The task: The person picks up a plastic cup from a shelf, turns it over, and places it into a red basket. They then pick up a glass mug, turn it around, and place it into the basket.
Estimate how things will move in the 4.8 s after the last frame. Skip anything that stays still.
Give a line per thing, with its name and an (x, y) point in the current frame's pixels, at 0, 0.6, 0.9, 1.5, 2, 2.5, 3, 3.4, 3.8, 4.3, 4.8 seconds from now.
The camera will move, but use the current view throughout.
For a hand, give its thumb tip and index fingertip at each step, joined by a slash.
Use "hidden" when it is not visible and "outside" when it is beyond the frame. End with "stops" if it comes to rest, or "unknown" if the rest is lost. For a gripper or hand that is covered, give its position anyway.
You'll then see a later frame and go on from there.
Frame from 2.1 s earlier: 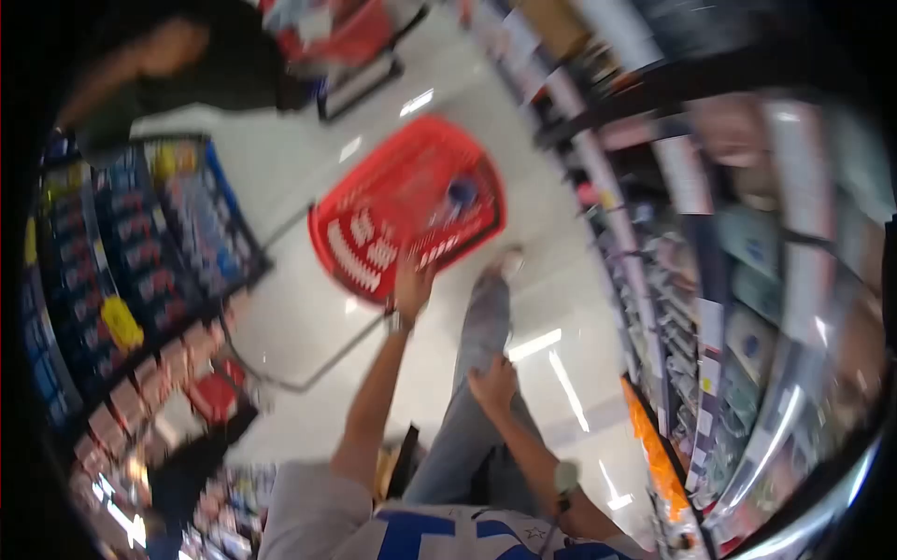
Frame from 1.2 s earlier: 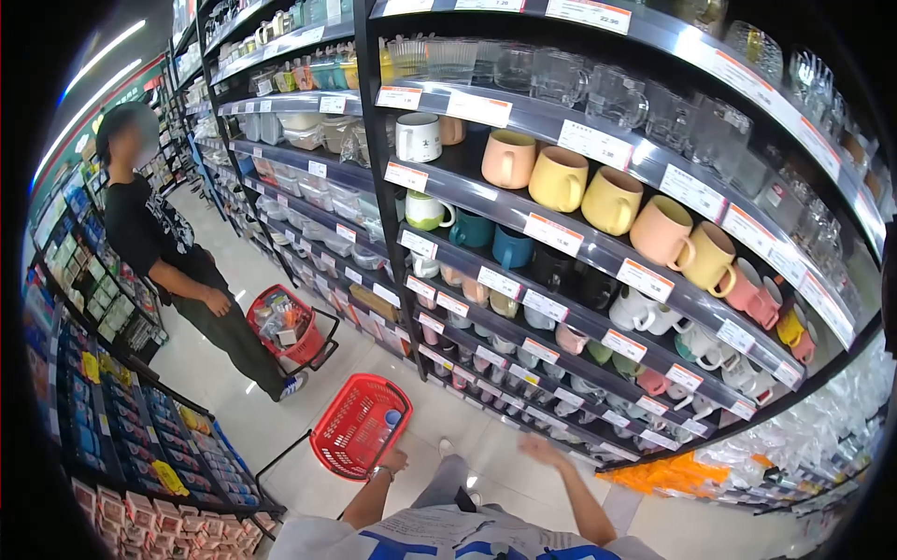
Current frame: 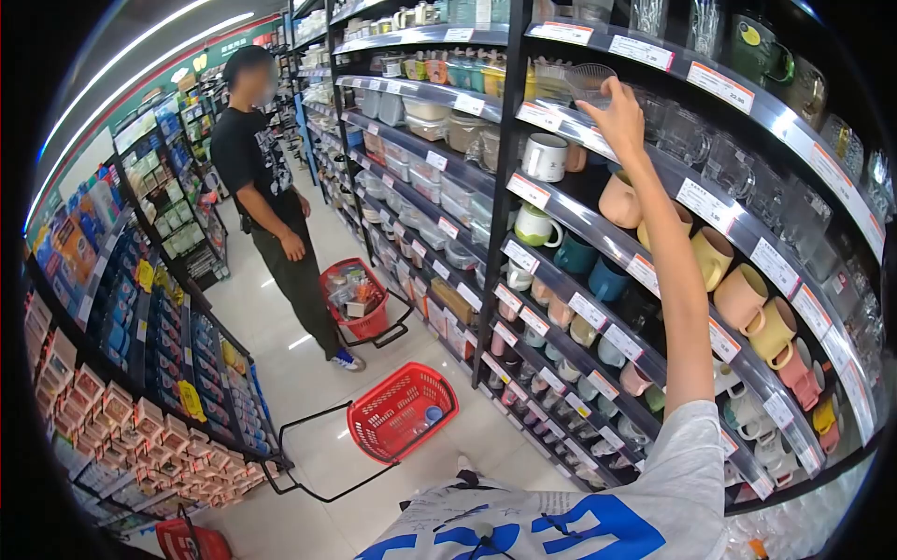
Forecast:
clear ribbed cup: (590, 84) (557, 298) (512, 454) (510, 555) outside outside outside outside (590, 546) (571, 528) (560, 512)
left hand: (401, 509)/(404, 511) (405, 502)/(407, 504) (399, 489)/(401, 491) outside/(489, 551) outside outside outside outside unknown
right hand: (581, 102)/(604, 91) (568, 354)/(610, 319) (565, 499)/(556, 435) outside outside outside outside outside outside outside outside

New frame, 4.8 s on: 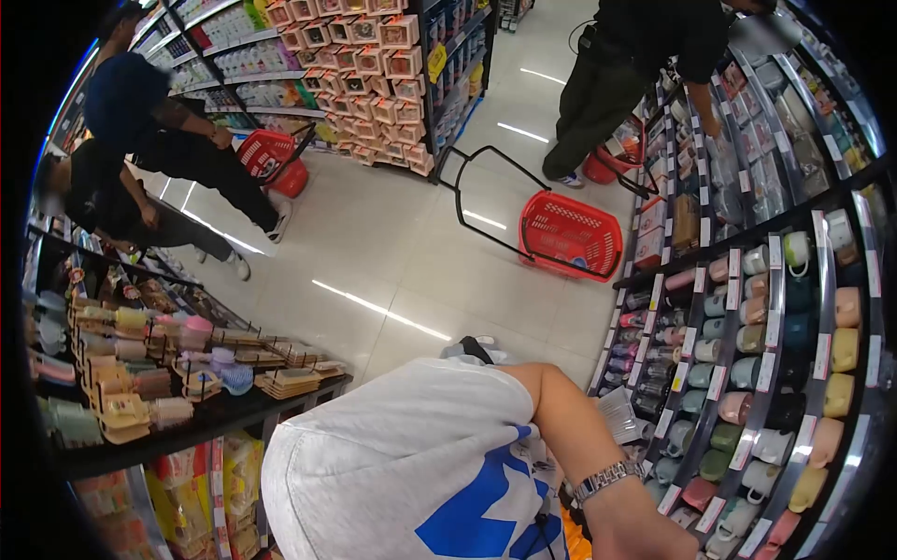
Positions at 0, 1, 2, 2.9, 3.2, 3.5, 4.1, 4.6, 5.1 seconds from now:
clear ribbed cup: (618, 417) (600, 357) (629, 429) (643, 460) (638, 484) (628, 488) (627, 475) (634, 431) (653, 378)
left hand: outside (596, 284)/(602, 282) (648, 428)/(656, 418) (659, 452)/(670, 438) (661, 463)/(655, 462) (645, 466)/(635, 474) (646, 450)/(633, 461) (646, 401)/(630, 418) (664, 374)/(670, 360)
right hand: (609, 413)/(571, 384) (619, 377)/(593, 330) (633, 457)/(624, 410) (639, 481)/(630, 445) (633, 510)/(632, 473) (618, 513)/(621, 481) (627, 503)/(620, 466) (639, 466)/(633, 429) (650, 407)/(640, 368)

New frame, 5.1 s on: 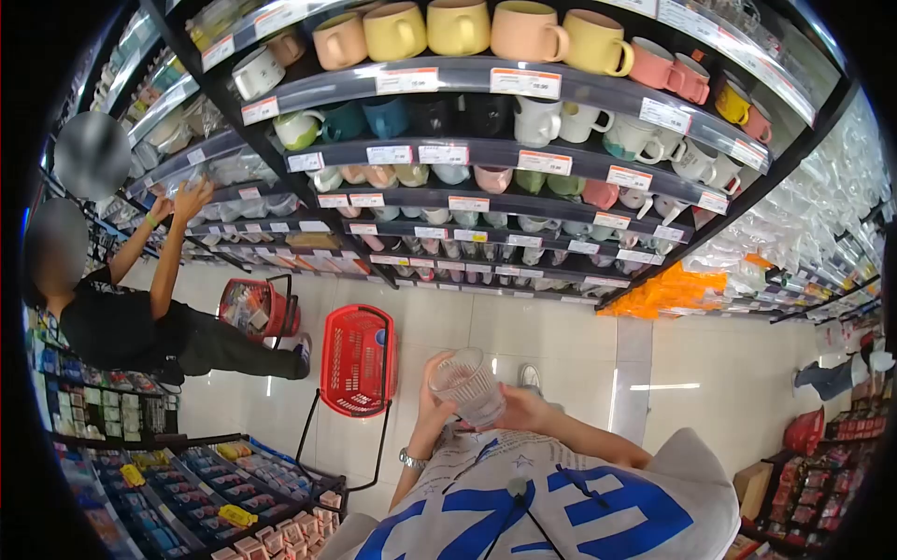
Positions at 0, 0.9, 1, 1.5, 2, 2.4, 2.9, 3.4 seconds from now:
clear ribbed cup: (468, 388) (373, 384) (377, 380) (354, 378) (380, 392) (400, 395) (406, 397) (437, 408)
left hand: (460, 398)/(446, 353) (357, 391)/(354, 358) (357, 388)/(351, 352) (327, 383)/(338, 345) (345, 381)/(377, 354) (369, 385)/(402, 357) (375, 386)/(409, 357) (409, 393)/(442, 374)
right hand: (502, 385)/(461, 394) (403, 387)/(382, 399) (408, 378)/(386, 393) (389, 363)/(366, 391) (354, 489)/(289, 464) (282, 523)/(315, 513) outside outside

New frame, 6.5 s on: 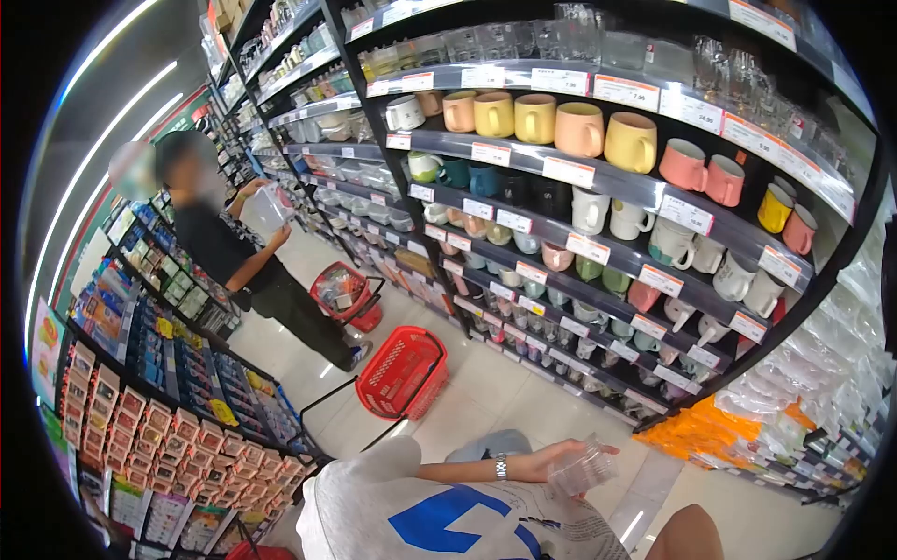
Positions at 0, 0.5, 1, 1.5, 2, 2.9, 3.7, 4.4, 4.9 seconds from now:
clear ribbed cup: hidden hidden (560, 485) (568, 485) (592, 477) (527, 389) (507, 363) (501, 365) (518, 412)

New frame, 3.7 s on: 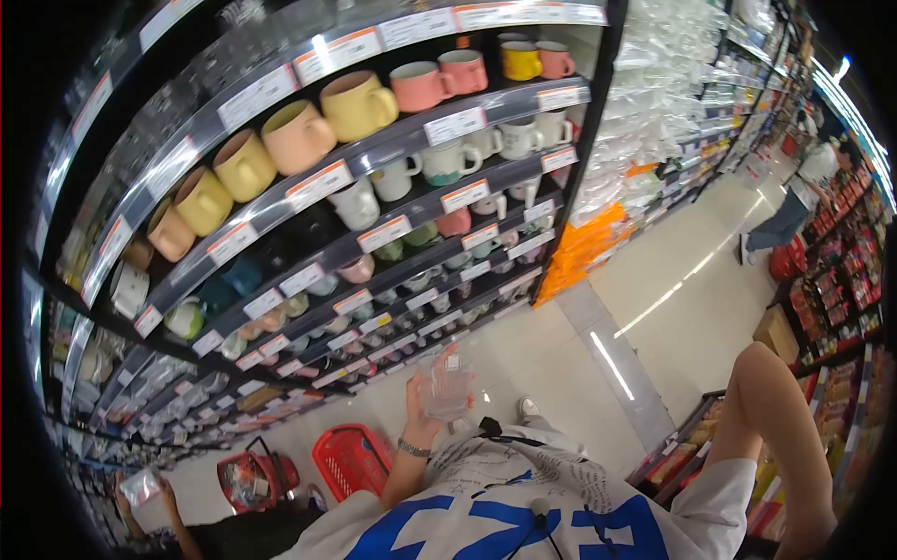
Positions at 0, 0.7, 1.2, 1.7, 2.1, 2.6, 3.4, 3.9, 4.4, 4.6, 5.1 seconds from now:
clear ribbed cup: (446, 385) (458, 394) (516, 401) (572, 396) (581, 399) (553, 412) (422, 409) (355, 441) (346, 451) (347, 455) (387, 445)
left hand: (413, 371)/(452, 348) (423, 387)/(464, 349) (491, 397)/(515, 358) (554, 389)/(559, 354) (564, 400)/(561, 361) (532, 418)/(535, 374) (388, 414)/(417, 370) (321, 443)/(355, 402) (310, 450)/(345, 414) (314, 457)/(346, 418) (398, 476)/(370, 409)

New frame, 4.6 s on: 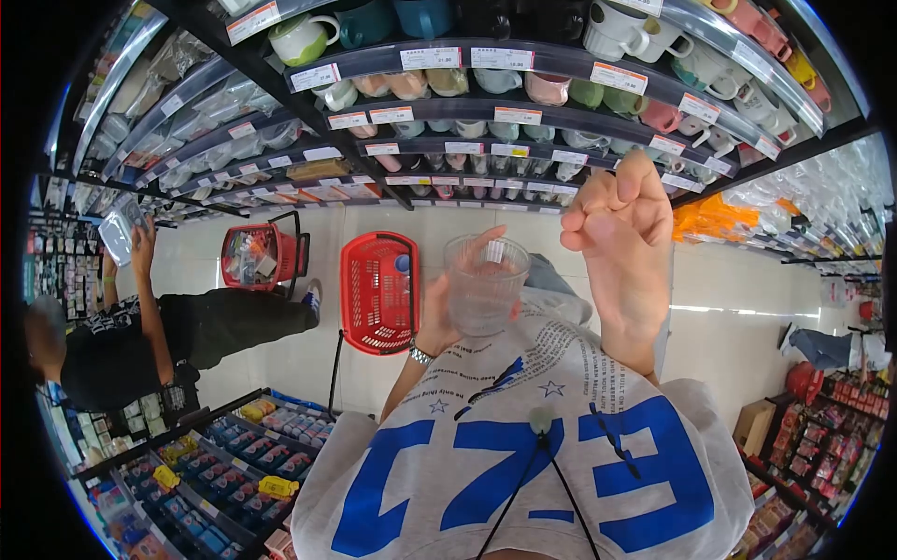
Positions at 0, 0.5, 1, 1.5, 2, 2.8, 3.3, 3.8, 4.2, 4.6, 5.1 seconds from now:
clear ribbed cup: (485, 283) (566, 298) (699, 342) (732, 365) (738, 382) (750, 413) (639, 374) (428, 289) (386, 306) (382, 303) (384, 279)
left hand: (447, 269)/(496, 235) (565, 344)/(559, 243) (694, 385)/(696, 297) (733, 404)/(724, 324) (738, 421)/(730, 342) (721, 468)/(762, 372) (587, 419)/(659, 306) (452, 324)/(395, 265) (393, 316)/(366, 294) (391, 297)/(375, 306) (383, 271)/(377, 289)
right hand: (587, 222)/(621, 195) (612, 244)/(624, 235) (707, 300)/(718, 302) (738, 328)/(749, 329) (747, 352)/(757, 348) (755, 358)/(755, 347) (688, 308)/(686, 301) (448, 332)/(428, 267) (406, 318)/(385, 288) (451, 338)/(459, 306) (447, 294)/(468, 274)

